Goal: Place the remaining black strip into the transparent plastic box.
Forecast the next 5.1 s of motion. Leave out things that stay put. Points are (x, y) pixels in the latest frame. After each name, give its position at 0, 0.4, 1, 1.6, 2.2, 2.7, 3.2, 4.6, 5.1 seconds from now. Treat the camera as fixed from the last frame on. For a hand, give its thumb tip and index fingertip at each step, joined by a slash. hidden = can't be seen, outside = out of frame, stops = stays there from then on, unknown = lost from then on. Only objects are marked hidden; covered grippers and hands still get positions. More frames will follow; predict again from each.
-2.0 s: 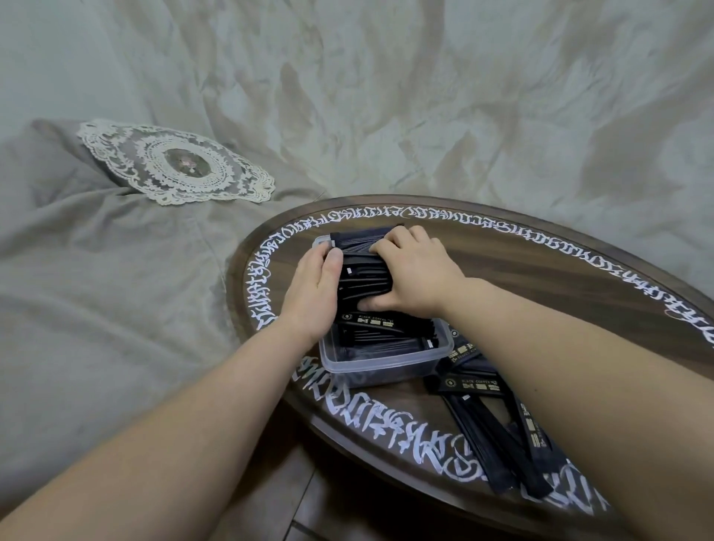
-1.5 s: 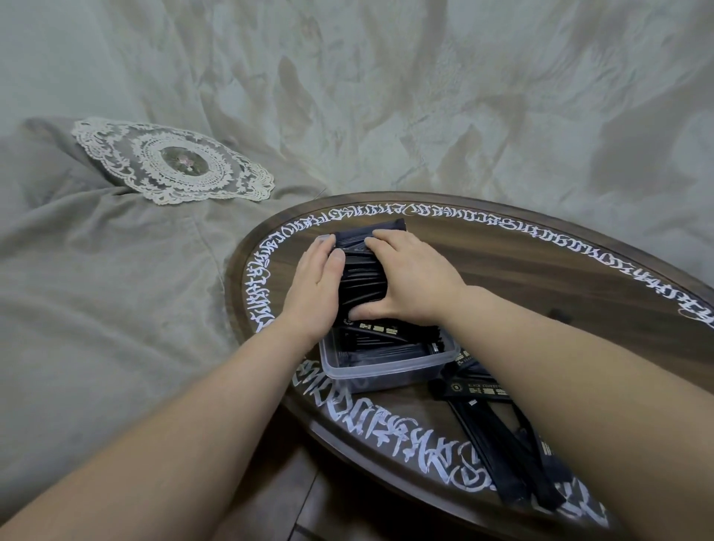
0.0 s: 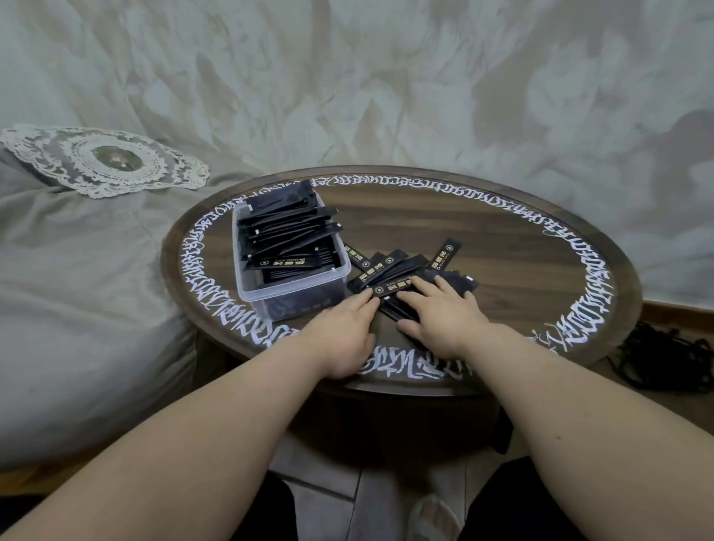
transparent plastic box: (290, 259) (290, 256) (286, 275) stops
black sachet with gold lettering: (290, 262) (291, 271) (293, 284) (290, 285) (289, 287) (292, 286) (295, 286) hidden hidden
left hand: (374, 330)/(377, 289) (303, 272)/(314, 259) (263, 294)/(270, 297) (281, 312)/(274, 299) (270, 320)/(276, 309) (262, 291)/(266, 291) (269, 300)/(265, 295) (265, 282)/(260, 265) (254, 274)/(259, 262)
right hand: (395, 318)/(396, 287) (348, 302)/(348, 267) (320, 284)/(322, 283) (319, 281)/(315, 288) (298, 290)/(307, 287) (302, 291)/(306, 280) (306, 289)/(301, 273) (318, 268)/(308, 238) (310, 261)/(309, 252)

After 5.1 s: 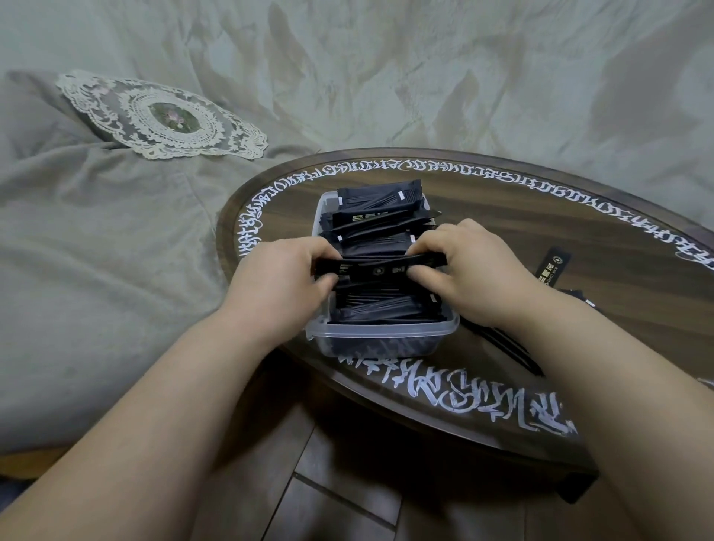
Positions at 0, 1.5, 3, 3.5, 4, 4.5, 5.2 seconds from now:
thin bunch of black sachets: (379, 267) (392, 272) (375, 289) (373, 288) (374, 285) (379, 294) (380, 293)
left hand: (335, 269)/(341, 256) (362, 293)/(363, 302) (335, 281)/(348, 264) (340, 280)/(348, 261) (337, 278)/(347, 236) (352, 295)/(363, 275) (344, 304)/(347, 279)
right hand: (405, 262)/(400, 249) (419, 264)/(413, 254) (407, 280)/(397, 272) (407, 278)/(395, 261) (412, 278)/(404, 274) (414, 292)/(403, 286) (422, 278)/(403, 275)

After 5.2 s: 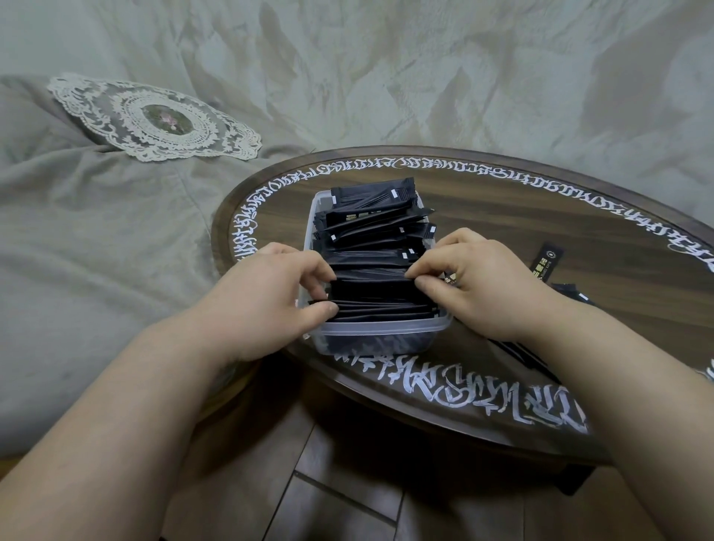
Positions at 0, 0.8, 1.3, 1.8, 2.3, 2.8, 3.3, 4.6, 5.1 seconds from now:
black sachet with gold lettering: (370, 258) (370, 258) (370, 258) (370, 258) (370, 258) (370, 258) (370, 258) (364, 265) (376, 283)
left hand: (339, 302)/(341, 277) (342, 297)/(347, 271) (334, 274)/(343, 266) (313, 292)/(340, 278) (313, 299)/(344, 274) (345, 287)/(361, 278) (343, 277)/(357, 283) (345, 283)/(335, 236) (338, 278)/(345, 246)
right hand: (415, 274)/(397, 272) (406, 298)/(401, 280) (414, 281)/(400, 276) (398, 297)/(393, 281) (402, 303)/(393, 276) (406, 296)/(399, 292) (407, 281)/(413, 290) (383, 281)/(380, 249) (404, 267)/(395, 261)

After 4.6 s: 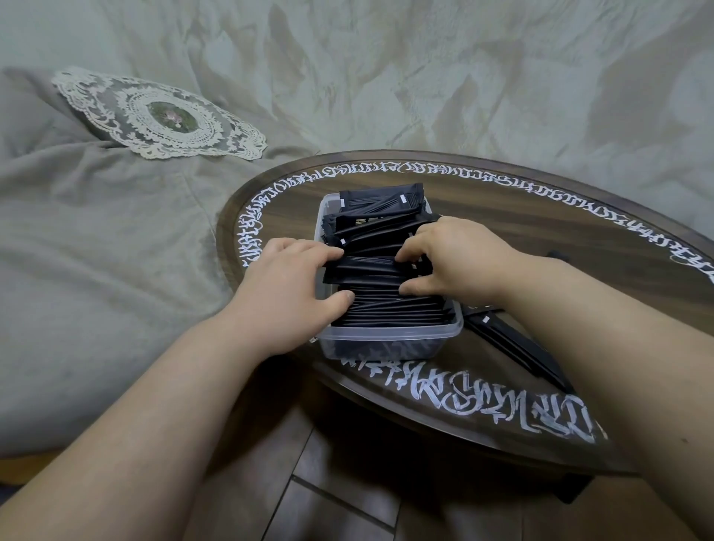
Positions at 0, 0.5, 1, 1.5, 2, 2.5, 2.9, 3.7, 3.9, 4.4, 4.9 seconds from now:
black sachet with gold lettering: (374, 270) (385, 288) (388, 285) (389, 286) (389, 286) hidden hidden hidden hidden hidden hidden
left hand: (354, 287)/(345, 240) (348, 282)/(355, 250) (347, 281)/(363, 280) (365, 289)/(374, 273) (357, 286)/(370, 267) (322, 304)/(354, 263) (336, 300)/(359, 266) (365, 289)/(374, 269) (360, 283)/(371, 265) (342, 257)/(350, 251) (327, 248)/(338, 239)
right hand: (392, 286)/(389, 253) (414, 272)/(404, 266) (423, 283)/(411, 279) (410, 302)/(401, 277) (421, 305)/(399, 270) (419, 296)/(402, 271) (418, 294)/(403, 273) (424, 287)/(409, 278) (430, 280)/(414, 276) (438, 262)/(432, 256) (405, 264)/(411, 246)

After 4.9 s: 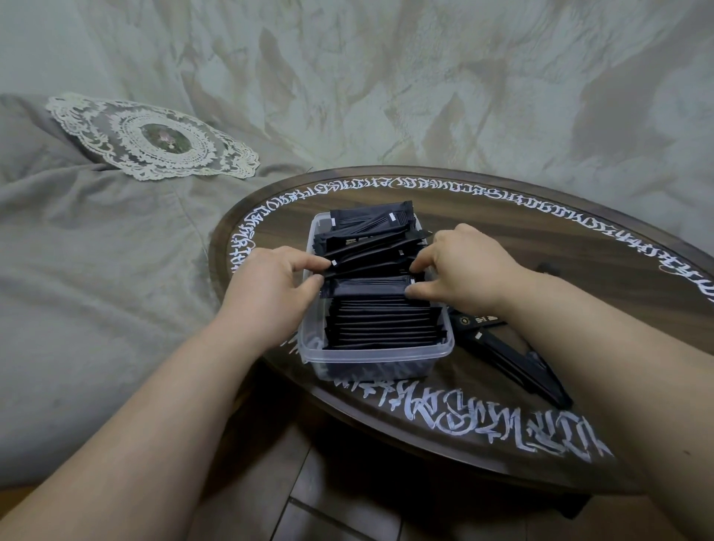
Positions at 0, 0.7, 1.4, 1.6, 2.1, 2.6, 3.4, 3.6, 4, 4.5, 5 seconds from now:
thick bunch of black sachets: (375, 254) (372, 253) (378, 244) (378, 245) (382, 253) (384, 275) (378, 284) (378, 284) (378, 291) (371, 294) (372, 293)
left hand: (318, 269)/(329, 259) (355, 280)/(351, 228) (342, 257)/(353, 239) (338, 246)/(350, 229) (344, 267)/(357, 246) (347, 292)/(355, 255) (354, 297)/(361, 260) (355, 298)/(361, 264) (359, 303)/(372, 268) (299, 278)/(340, 258) (321, 289)/(342, 263)
right hand: (396, 283)/(402, 264) (412, 258)/(420, 263) (408, 254)/(417, 221) (400, 246)/(400, 193) (414, 261)/(413, 223) (417, 281)/(420, 236) (420, 272)/(410, 268) (422, 275)/(414, 273) (430, 270)/(419, 271) (417, 282)/(399, 261) (407, 288)/(397, 260)

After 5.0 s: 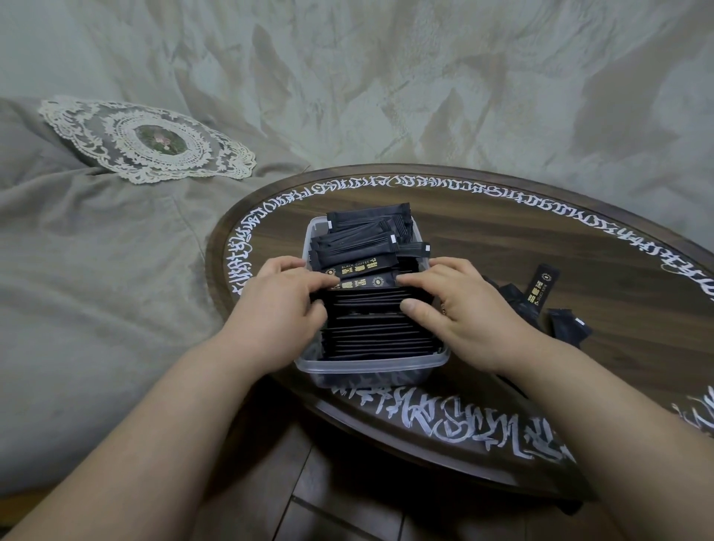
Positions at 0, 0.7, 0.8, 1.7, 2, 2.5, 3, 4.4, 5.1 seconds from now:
left hand: (317, 297)/(338, 269) (345, 288)/(354, 275) (343, 287)/(351, 271) (328, 298)/(338, 268) (323, 295)/(337, 268) (329, 268)/(352, 260) (337, 269)/(365, 266) (344, 272)/(355, 275) (320, 268)/(344, 244)
right hand: (403, 296)/(393, 266) (385, 301)/(394, 279) (386, 302)/(394, 278) (399, 291)/(389, 267) (400, 292)/(389, 278) (411, 282)/(396, 269) (411, 285)/(404, 288) (395, 261)/(390, 261) (403, 270)/(389, 255)

